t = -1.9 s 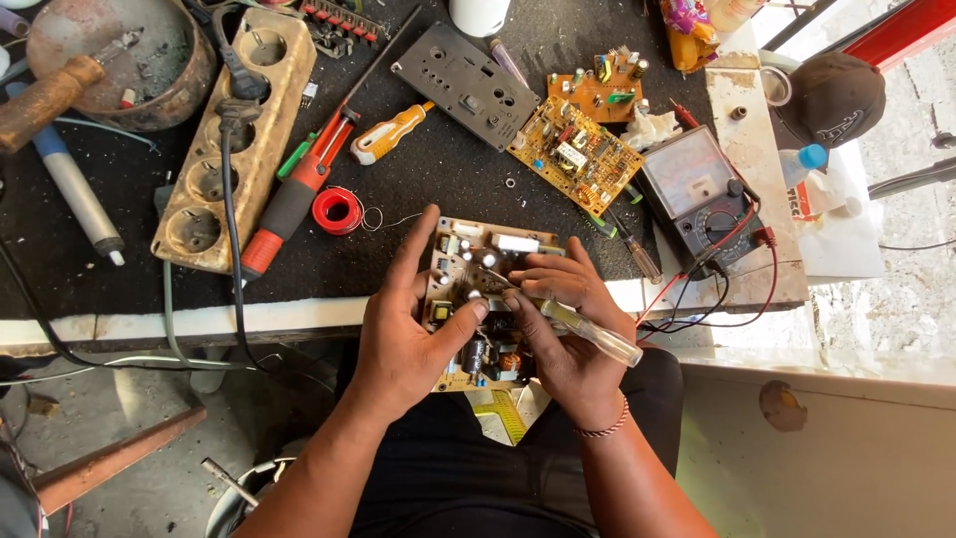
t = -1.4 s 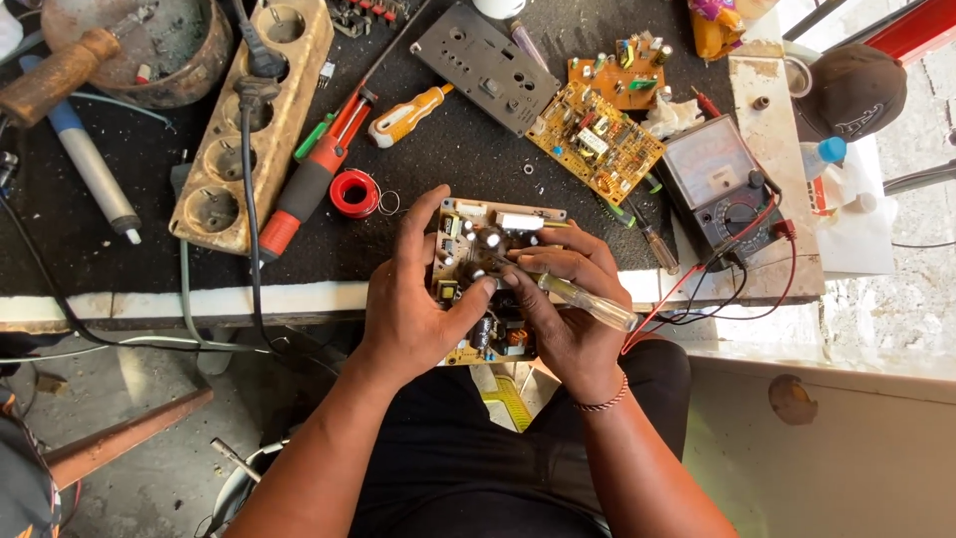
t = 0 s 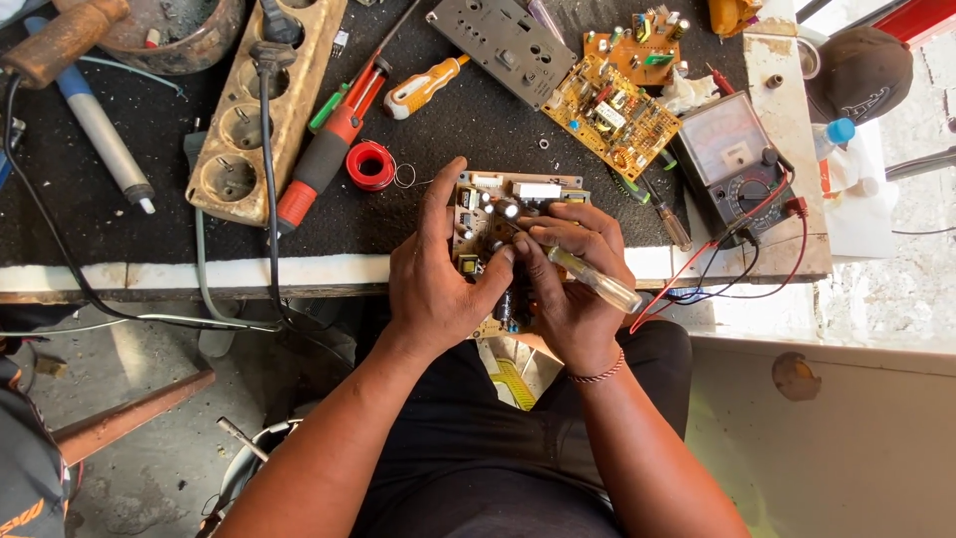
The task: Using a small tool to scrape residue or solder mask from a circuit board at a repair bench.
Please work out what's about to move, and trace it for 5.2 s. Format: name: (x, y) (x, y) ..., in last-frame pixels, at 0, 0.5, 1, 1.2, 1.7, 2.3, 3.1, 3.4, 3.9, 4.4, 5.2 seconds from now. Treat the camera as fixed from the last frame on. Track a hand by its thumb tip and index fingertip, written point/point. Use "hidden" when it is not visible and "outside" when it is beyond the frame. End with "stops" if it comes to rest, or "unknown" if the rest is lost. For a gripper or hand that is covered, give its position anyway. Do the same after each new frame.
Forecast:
small screwdriver with clear yellowish handle: (574, 266) (578, 269) (581, 267) (571, 259) (573, 266) (571, 271) (574, 276) (607, 282) (618, 297) (568, 285) (569, 280)
right hand: (523, 242)/(534, 235) (523, 244)/(534, 240) (527, 240)/(539, 235) (523, 237)/(534, 228) (522, 238)/(533, 233) (520, 242)/(528, 237) (525, 249)/(526, 243) (586, 273)/(552, 236) (567, 268)/(567, 242) (525, 263)/(538, 249) (524, 254)/(530, 246)

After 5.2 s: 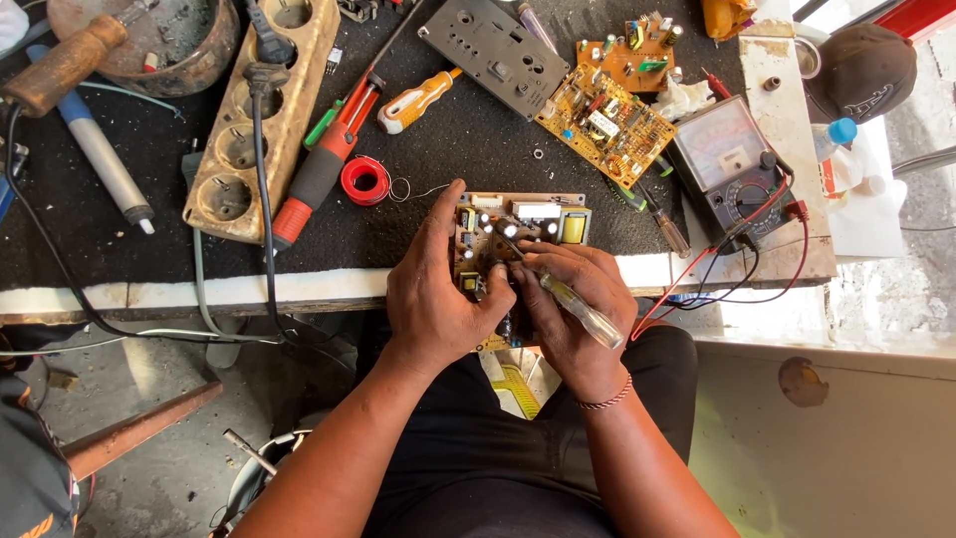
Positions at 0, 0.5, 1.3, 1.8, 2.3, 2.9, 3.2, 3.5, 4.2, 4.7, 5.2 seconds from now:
large power supply circuit board with yellow transformer: (518, 272) (519, 274) (519, 274) (523, 276) (526, 289) (521, 259) (525, 253) (521, 267) (546, 272) (523, 242) (532, 251)
small screwdriver with clear yellowish handle: (563, 293) (568, 302) (562, 299) (648, 288) (645, 284) (636, 324) (617, 348) (605, 345) (698, 297) (665, 249) (664, 242)
left hand: (500, 274)/(457, 178) (501, 275)/(458, 179) (499, 275)/(458, 179) (500, 272)/(465, 177) (507, 281)/(482, 197) (456, 278)/(499, 265) (466, 288)/(512, 283) (463, 293)/(511, 284) (488, 258)/(471, 221) (460, 271)/(432, 240) (484, 237)/(476, 211)
right hand: (518, 267)/(524, 259) (519, 274)/(526, 267) (522, 278)/(526, 273) (612, 263)/(619, 248) (584, 276)/(617, 252) (572, 313)/(605, 309) (550, 335)/(585, 322) (553, 341)/(579, 324) (615, 285)/(675, 209) (602, 248)/(631, 195) (605, 236)/(641, 168)

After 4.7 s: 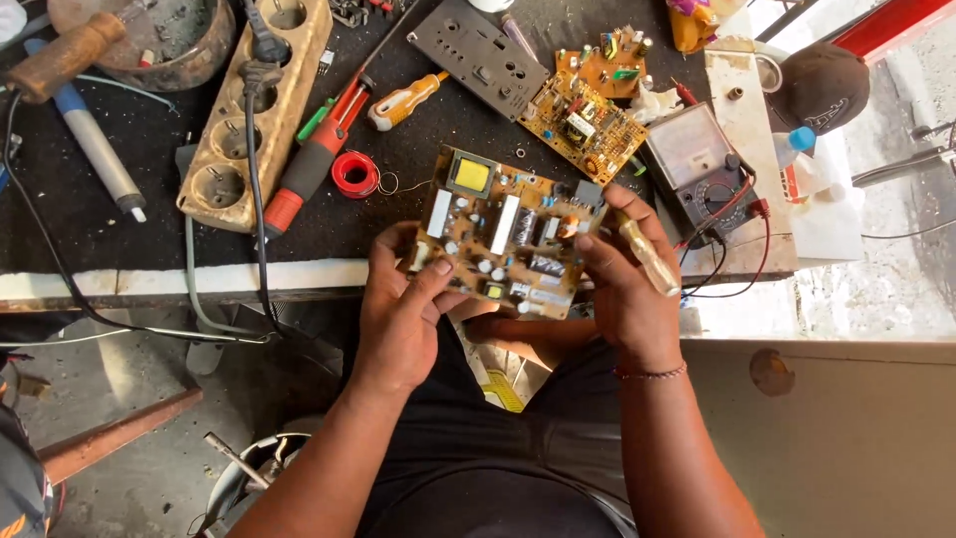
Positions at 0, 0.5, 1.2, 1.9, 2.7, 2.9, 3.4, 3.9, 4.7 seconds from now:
large power supply circuit board with yellow transformer: (505, 233) (513, 240) (495, 246) (494, 238) (492, 239) (493, 240) (491, 237) (488, 230) (484, 219)
small screwdriver with clear yellowish handle: (636, 241) (635, 233) (616, 248) (633, 254) (622, 273) (621, 274) (621, 273) (627, 271) (614, 282)
left hand: (445, 260)/(419, 231) (467, 223)/(460, 203) (491, 240)/(450, 199) (488, 232)/(447, 190) (489, 236)/(447, 193) (488, 235)/(447, 192) (483, 235)/(449, 191) (477, 232)/(442, 189) (472, 225)/(434, 180)
right hand: (578, 239)/(605, 191) (581, 227)/(614, 165) (560, 240)/(603, 179) (587, 252)/(615, 190) (572, 259)/(597, 219) (570, 258)/(594, 222) (570, 254)/(593, 219) (576, 260)/(598, 212) (565, 277)/(592, 228)

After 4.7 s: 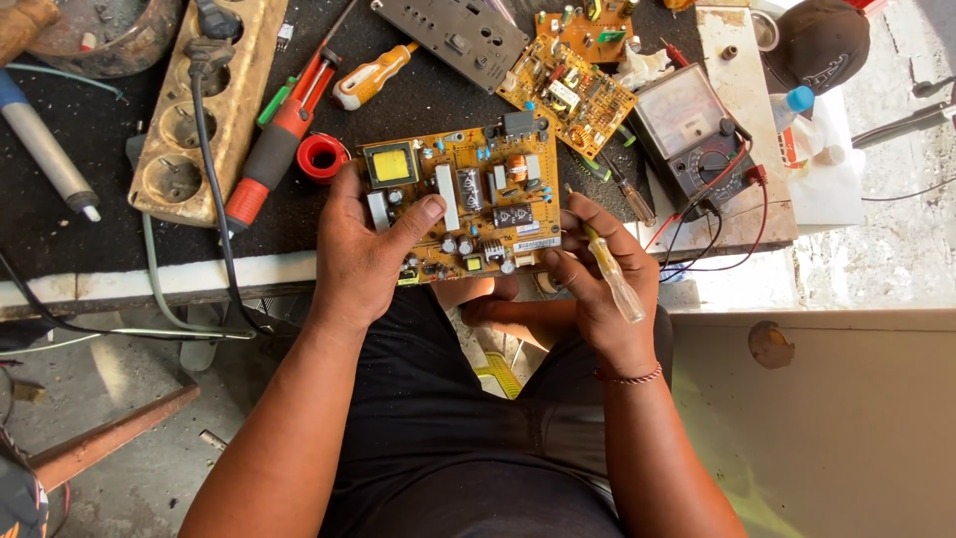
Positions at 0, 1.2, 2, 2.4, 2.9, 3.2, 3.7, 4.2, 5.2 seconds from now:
large power supply circuit board with yellow transformer: (463, 200) (479, 205) (471, 198) (454, 176) (516, 205) (485, 208) (504, 214) (483, 180) (482, 174)
small screwdriver with clear yellowish handle: (605, 260) (610, 254) (626, 255) (574, 269) (617, 239) (598, 217) (612, 182) (604, 170) (581, 185)
left hand: (450, 207)/(407, 161) (426, 202)/(421, 171) (425, 198)/(424, 168) (417, 227)/(399, 183) (473, 283)/(458, 207) (481, 254)/(474, 201) (456, 235)/(463, 204) (466, 166)/(433, 132) (500, 201)/(428, 88)
right hand: (554, 257)/(581, 204) (566, 243)/(590, 200) (584, 229)/(609, 191) (512, 256)/(560, 191) (555, 245)/(610, 173) (533, 225)/(584, 135) (554, 181)/(598, 109) (540, 176)/(611, 93) (533, 200)/(580, 126)

